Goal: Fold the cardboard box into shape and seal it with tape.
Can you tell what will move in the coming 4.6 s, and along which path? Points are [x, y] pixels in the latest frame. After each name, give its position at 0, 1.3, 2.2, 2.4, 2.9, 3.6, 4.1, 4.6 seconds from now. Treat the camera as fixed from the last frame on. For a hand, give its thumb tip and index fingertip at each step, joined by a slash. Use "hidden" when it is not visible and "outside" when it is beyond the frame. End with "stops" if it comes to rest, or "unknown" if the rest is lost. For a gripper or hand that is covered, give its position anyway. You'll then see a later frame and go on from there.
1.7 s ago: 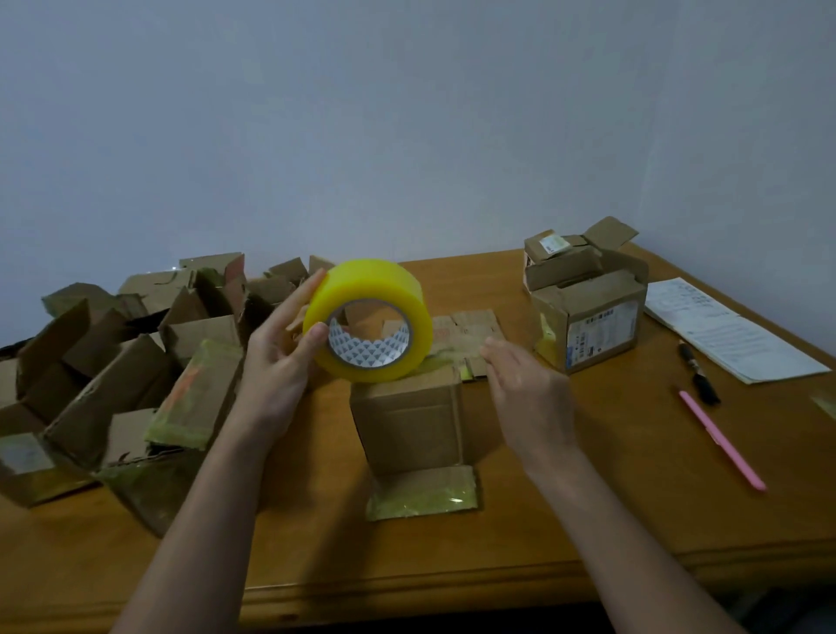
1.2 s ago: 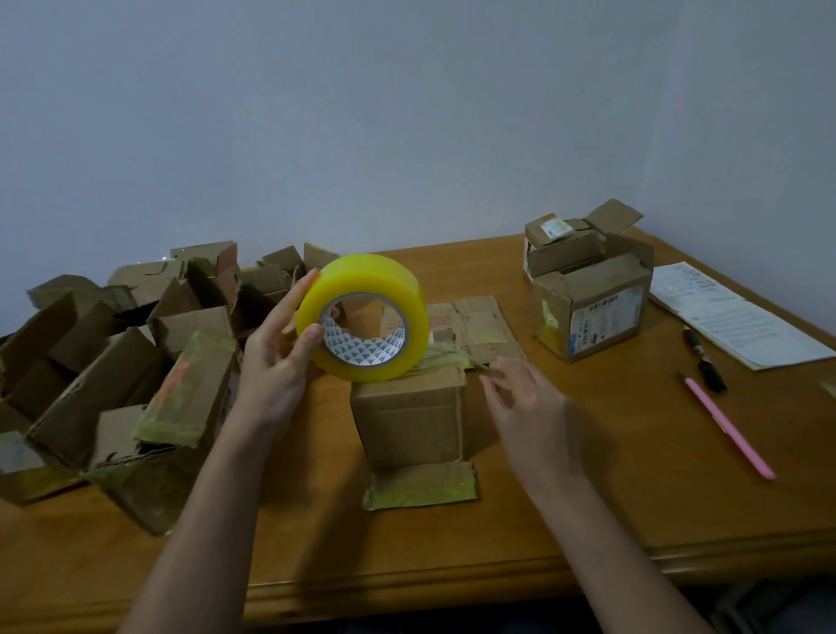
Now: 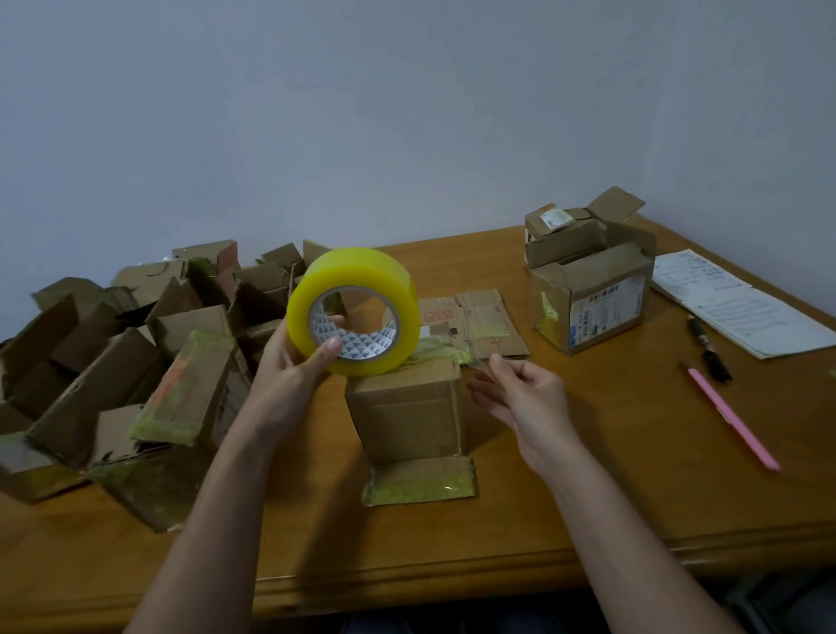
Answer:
yellow tape roll: [353, 312] [366, 306] [332, 318] [330, 321] [305, 368] [365, 430] [369, 438] [361, 464]
small cardboard box with 203 sticker: [409, 412] [409, 412] [418, 408] [422, 408] [444, 396] [453, 386] stops
left hand: [350, 341]/[336, 306] [334, 326]/[337, 296] [297, 341]/[290, 307] [296, 331]/[277, 296] [278, 380]/[259, 337] [349, 402]/[350, 377] [390, 373]/[387, 378] [394, 389]/[384, 387]
right hand: [492, 361]/[481, 367] [463, 350]/[461, 332] [409, 407]/[417, 328] [411, 401]/[422, 324] [402, 397]/[419, 317] [425, 378]/[406, 341] [402, 370]/[409, 358] [411, 359]/[414, 344]

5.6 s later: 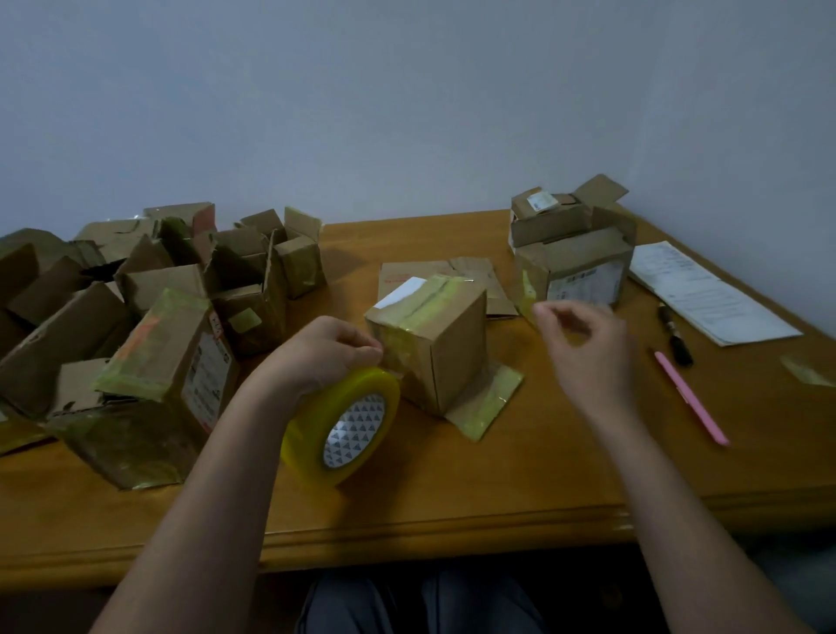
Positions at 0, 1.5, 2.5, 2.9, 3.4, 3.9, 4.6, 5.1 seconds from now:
yellow tape roll: [342, 425] [332, 432] [331, 434] [325, 432] [328, 435] [326, 437] stops
pink utility knife: [690, 396] [437, 348] [427, 357] [448, 358] [418, 340] [450, 320] [529, 416] [527, 410]
left hand: [382, 348]/[387, 353] [362, 348]/[366, 363] [356, 352]/[361, 364] [345, 349]/[349, 363] [346, 351]/[351, 363] [344, 353]/[349, 363] [347, 356]/[358, 363] [336, 372]/[341, 369]
right hand: [536, 308]/[532, 299] [393, 347]/[397, 343] [393, 365]/[391, 362] [408, 373]/[415, 377] [379, 350]/[365, 344] [400, 323]/[395, 328] [498, 380]/[479, 361] [345, 366]/[348, 384]

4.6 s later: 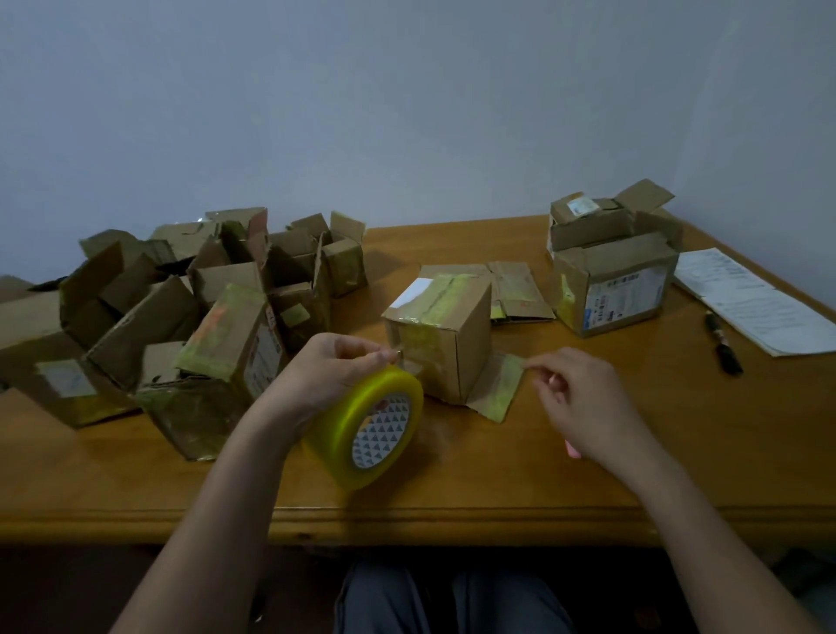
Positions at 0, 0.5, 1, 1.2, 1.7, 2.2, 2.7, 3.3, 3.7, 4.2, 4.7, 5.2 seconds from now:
yellow tape roll: [366, 425] [370, 429] [382, 409] [369, 408] [516, 355] [636, 358] [646, 347] stops
small cardboard box with 203 sticker: [441, 340] [441, 340] [441, 340] [441, 340] [441, 340] [441, 340] [441, 340] [448, 319] [411, 347] [412, 349] [425, 333] [410, 328]
left hand: [391, 348]/[400, 355] [383, 361]/[386, 360] [362, 437]/[349, 360] [350, 422]/[338, 360] [522, 357]/[541, 302] [658, 353]/[698, 323] [654, 354]/[714, 314] [415, 289]/[441, 292] [375, 315]/[398, 327] [406, 351]/[391, 332] [390, 355]/[382, 320] [370, 308]/[356, 295]
right hand: [534, 379]/[515, 359] [389, 356]/[391, 374] [436, 359]/[432, 381] [426, 367]/[424, 389] [635, 331]/[624, 338] [719, 377]/[731, 399] [745, 410]/[790, 389] [475, 287]/[455, 273] [414, 332]/[416, 325] [414, 357]/[419, 322] [425, 293]/[456, 253] [397, 316]/[446, 275]

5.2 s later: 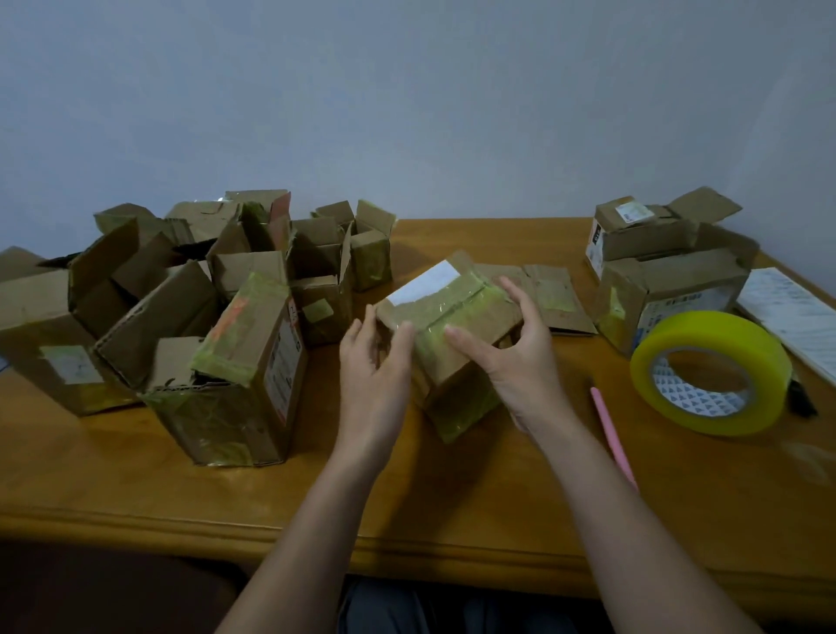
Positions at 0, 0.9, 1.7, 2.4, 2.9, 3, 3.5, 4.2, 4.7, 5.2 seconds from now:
small cardboard box with 203 sticker: [448, 337] [465, 357] [451, 397] [444, 385] [429, 301] hidden [437, 123] [504, 214] stops
cardboard box with red print and shipping label: [529, 297] [529, 297] [529, 297] [529, 297] [529, 297] [529, 297] [529, 297] [518, 301] [507, 310] [475, 261]
left hand: [411, 316]/[391, 297] [421, 332]/[406, 312] [404, 328]/[410, 341] [411, 349]/[409, 336] [402, 313]/[399, 302] [400, 281]/[399, 263] [418, 248]/[414, 217] [435, 300]/[438, 299] [441, 333]/[442, 322] [432, 306]/[431, 283]
right hand: [441, 328]/[493, 282] [479, 320]/[489, 322] [419, 358]/[483, 311] [457, 338]/[479, 325] [460, 307]/[476, 297] [464, 277]/[481, 247] [472, 237]/[483, 204] [497, 307]/[510, 299] [494, 350]/[488, 320] [508, 262]/[495, 281]

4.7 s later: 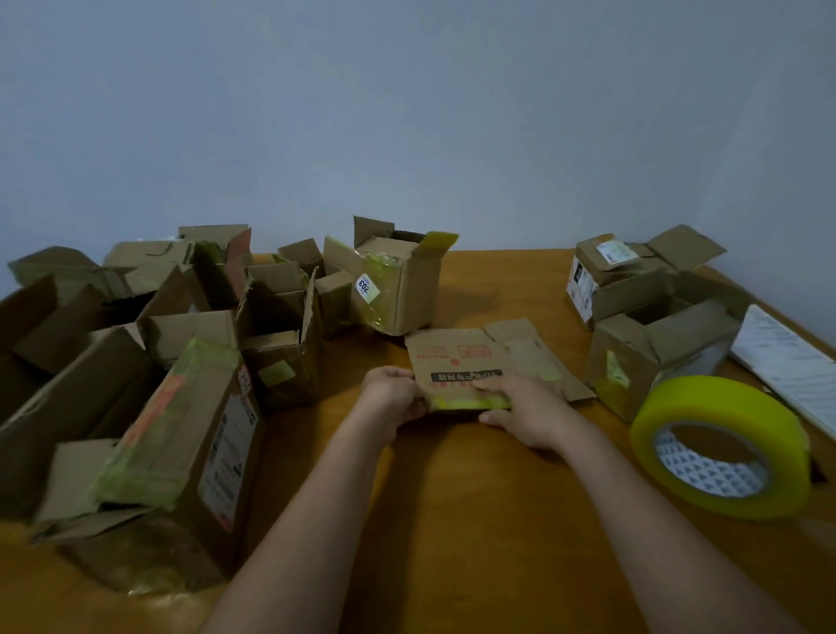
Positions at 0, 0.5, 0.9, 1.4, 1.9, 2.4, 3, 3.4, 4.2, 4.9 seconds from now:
cardboard box with red print and shipping label: [491, 367] [458, 337] [459, 459] [424, 542] [442, 598] [443, 583] [472, 608] [499, 587] [494, 576] [497, 559]
left hand: [418, 394]/[419, 380] [407, 375]/[405, 345] [478, 402]/[435, 315] [300, 366]/[301, 381] [340, 438]/[332, 343] [349, 450]/[368, 424] [398, 477]/[366, 438] [457, 523]/[418, 429] [406, 497]/[400, 495] [622, 418]/[621, 390]
right hand: [478, 412]/[470, 376] [493, 329]/[479, 351] [504, 325]/[508, 302] [499, 394]/[495, 319] [482, 522]/[473, 378] [506, 434]/[489, 363] [575, 478]/[496, 436] [539, 455]/[518, 407] [567, 450]/[529, 447] outside

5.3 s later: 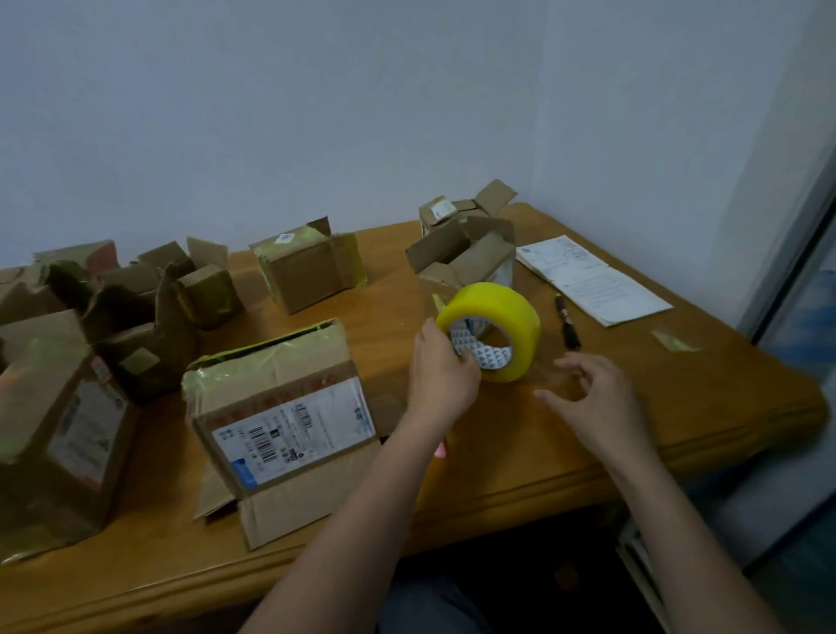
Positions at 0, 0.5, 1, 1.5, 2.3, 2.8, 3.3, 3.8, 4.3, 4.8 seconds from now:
yellow tape roll: [489, 333] [504, 336] [494, 262] [250, 270] [244, 334] [247, 334] [244, 334] [239, 334] [192, 349] [139, 366]
cardboard box with red print and shipping label: [281, 418] [281, 418] [281, 418] [281, 418] [281, 418] [281, 418] [281, 418] [286, 432] [285, 435] [292, 423]
left hand: [467, 349]/[451, 327] [467, 326]/[463, 331] [446, 256]/[437, 270] [199, 271]/[183, 294] [220, 352]/[184, 350] [220, 354]/[188, 348] [224, 354]/[190, 350] [225, 353]/[205, 350] [169, 359]/[156, 363] [115, 374]/[66, 336]
right hand: [533, 394]/[549, 370] [572, 383]/[566, 382] [574, 332]/[573, 326] [381, 317]/[374, 313] [394, 342]/[380, 326] [377, 353]/[381, 339] [363, 369]/[370, 352] [342, 385]/[343, 334] [313, 420]/[317, 348] [319, 409]/[317, 332]

